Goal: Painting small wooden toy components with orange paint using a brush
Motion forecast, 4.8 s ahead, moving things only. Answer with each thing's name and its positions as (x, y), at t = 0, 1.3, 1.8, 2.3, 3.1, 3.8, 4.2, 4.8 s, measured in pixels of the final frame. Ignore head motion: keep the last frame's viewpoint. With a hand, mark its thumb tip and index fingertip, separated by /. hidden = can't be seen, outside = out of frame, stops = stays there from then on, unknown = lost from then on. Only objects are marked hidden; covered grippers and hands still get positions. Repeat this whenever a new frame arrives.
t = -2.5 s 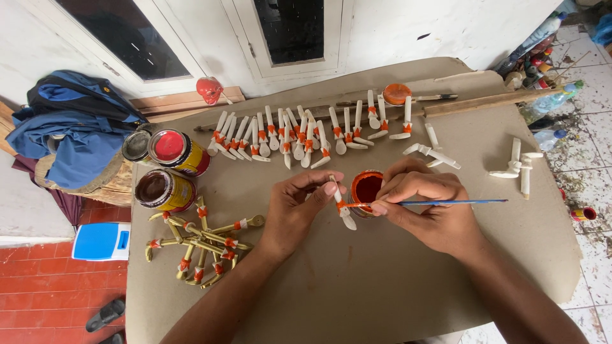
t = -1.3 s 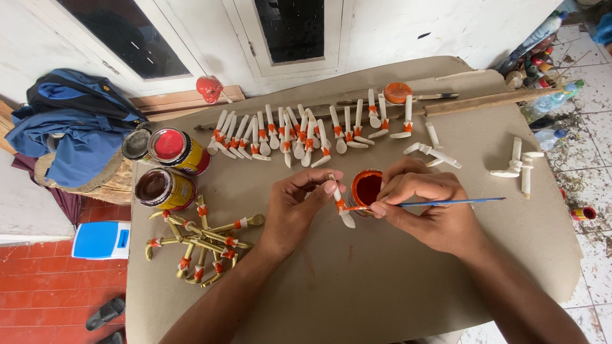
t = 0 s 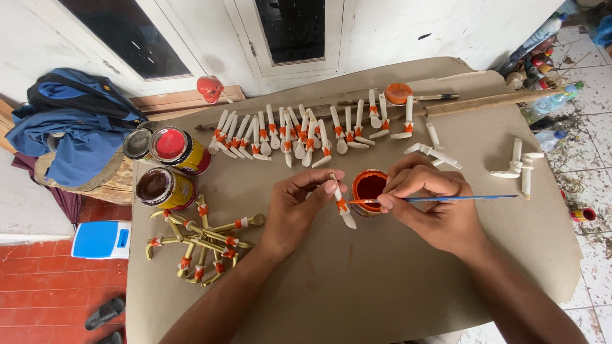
thin blue-handled paintbrush: (431, 199) (427, 200) (426, 204) (426, 208) (429, 205) (426, 211) (431, 203) (429, 205)
right hand: (382, 198)/(395, 204) (381, 199)/(392, 205) (377, 203)/(388, 208) (374, 209)/(385, 215) (378, 204)/(390, 211) (377, 207)/(387, 216) (384, 200)/(394, 207) (381, 207)/(389, 210)

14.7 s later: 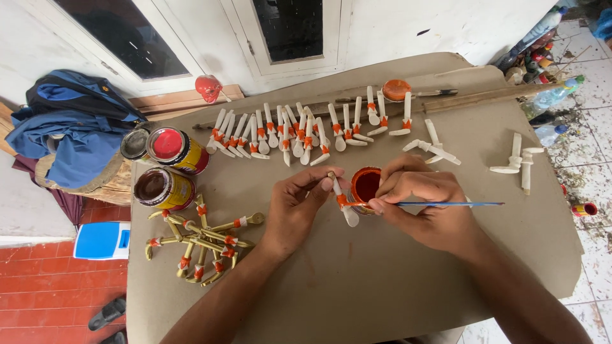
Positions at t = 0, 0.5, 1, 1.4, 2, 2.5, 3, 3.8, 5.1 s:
thin blue-handled paintbrush: (425, 204) (425, 203) (426, 203) (428, 203) (427, 202) (430, 200) (427, 199) (452, 167) (438, 180)
left hand: (335, 180)/(345, 171) (334, 180)/(344, 170) (333, 180)/(342, 169) (333, 180)/(343, 170) (332, 180)/(343, 169) (332, 181)/(343, 170) (332, 180)/(344, 170) (328, 179)/(336, 162) (345, 198)/(343, 179)
right hand: (375, 202)/(388, 210) (376, 201)/(390, 209) (377, 200)/(390, 210) (376, 202)/(390, 211) (376, 201)/(390, 209) (379, 198)/(393, 207) (379, 196)/(393, 204) (408, 170)/(408, 178) (415, 177)/(400, 189)

